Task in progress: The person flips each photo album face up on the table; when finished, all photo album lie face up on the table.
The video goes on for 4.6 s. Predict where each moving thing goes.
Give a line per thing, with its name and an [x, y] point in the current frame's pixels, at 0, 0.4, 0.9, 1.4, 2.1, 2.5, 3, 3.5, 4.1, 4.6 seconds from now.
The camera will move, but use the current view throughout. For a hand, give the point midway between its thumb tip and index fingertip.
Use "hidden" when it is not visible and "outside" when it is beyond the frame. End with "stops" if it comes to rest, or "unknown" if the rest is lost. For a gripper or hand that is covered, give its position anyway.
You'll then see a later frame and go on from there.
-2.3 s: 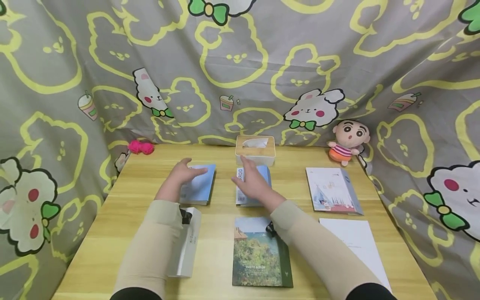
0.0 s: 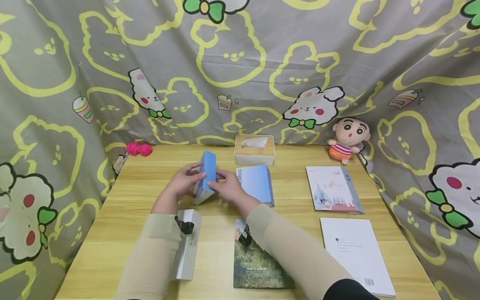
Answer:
left hand: [203, 169] [202, 166] [199, 167] [197, 168] [201, 168] [196, 169] [191, 170] [187, 173] [186, 181] [188, 177]
right hand: [210, 176] [209, 177] [209, 176] [209, 177] [206, 183] [205, 185] [205, 186] [204, 189] [205, 194] [212, 185]

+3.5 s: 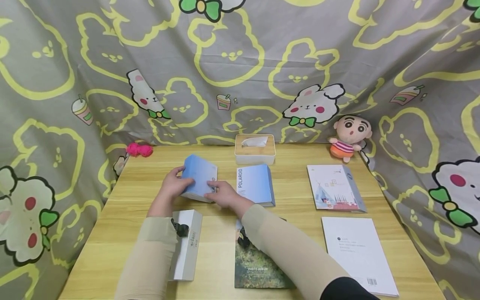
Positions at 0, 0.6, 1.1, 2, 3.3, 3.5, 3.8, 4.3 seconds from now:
left hand: [187, 173] [186, 182] [188, 177] [240, 183] [250, 188] stops
right hand: [204, 189] [205, 194] [212, 186] [269, 178] [272, 183] [272, 182] [272, 180] [274, 177]

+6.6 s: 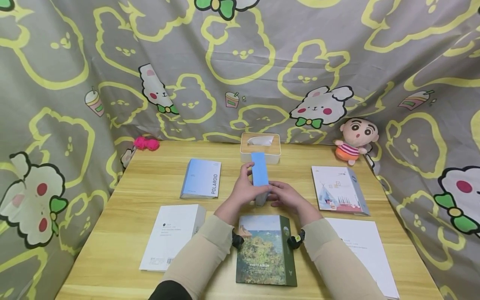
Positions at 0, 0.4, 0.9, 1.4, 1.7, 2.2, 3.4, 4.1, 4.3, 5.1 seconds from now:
left hand: [263, 174] [259, 174] [255, 177] [249, 186] [249, 185] [274, 169] [335, 201] [334, 201] [333, 200] [341, 191]
right hand: [268, 185] [266, 182] [266, 186] [268, 190] [269, 189] [295, 181] [355, 189] [357, 187] [359, 183] [355, 176]

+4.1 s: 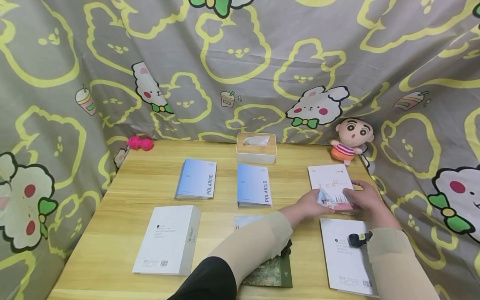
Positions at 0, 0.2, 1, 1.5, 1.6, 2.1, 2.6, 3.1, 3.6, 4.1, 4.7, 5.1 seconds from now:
white photo album with colorful illustration: [333, 187] [334, 185] [332, 182] [330, 179] [330, 179] [329, 178] [328, 179] [327, 180] [326, 179] [325, 183] [326, 186] [322, 187]
left hand: [329, 201] [329, 200] [337, 191] [343, 188] [342, 187] [339, 184] [334, 181] [329, 182] [329, 183] [324, 187] [319, 190] [307, 186]
right hand: [353, 187] [354, 183] [351, 176] [346, 176] [345, 176] [342, 177] [341, 177] [337, 181] [340, 189] [339, 191] [340, 198] [340, 199]

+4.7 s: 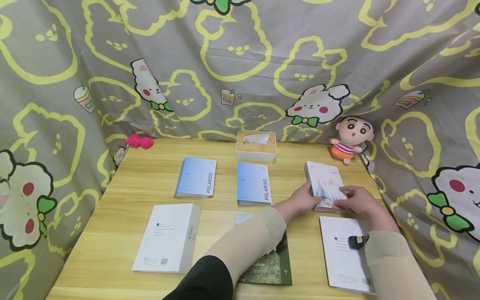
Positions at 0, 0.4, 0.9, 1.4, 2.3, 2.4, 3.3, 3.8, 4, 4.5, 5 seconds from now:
white photo album with printed text: [167, 238] [167, 238] [167, 238] [167, 238] [167, 238] [167, 238] [178, 237] [187, 236] [191, 235] [198, 233] [194, 232]
left hand: [319, 189] [307, 185] [262, 181] [209, 202] [183, 225] [181, 224] [185, 224] [190, 219] [193, 218] [196, 216] [192, 210]
right hand: [340, 197] [340, 197] [316, 184] [277, 191] [214, 218] [209, 220] [198, 226] [201, 222] [206, 221] [208, 217] [206, 222]

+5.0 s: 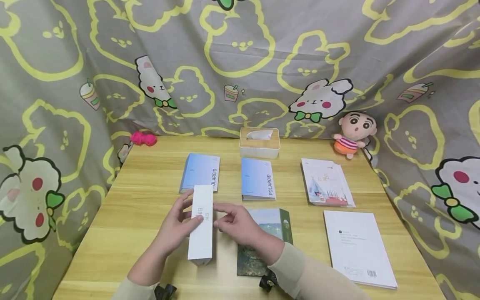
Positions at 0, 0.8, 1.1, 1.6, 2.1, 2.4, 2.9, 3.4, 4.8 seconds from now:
white photo album with printed text: [201, 225] [198, 226] [196, 228] [196, 235] stops
left hand: [198, 205] [195, 209] [186, 212] [181, 223] [180, 224] [178, 219] [238, 218] [254, 231] [269, 226]
right hand: [211, 216] [210, 224] [210, 229] [212, 232] [212, 232] [217, 226] [269, 207] [284, 223] [283, 216]

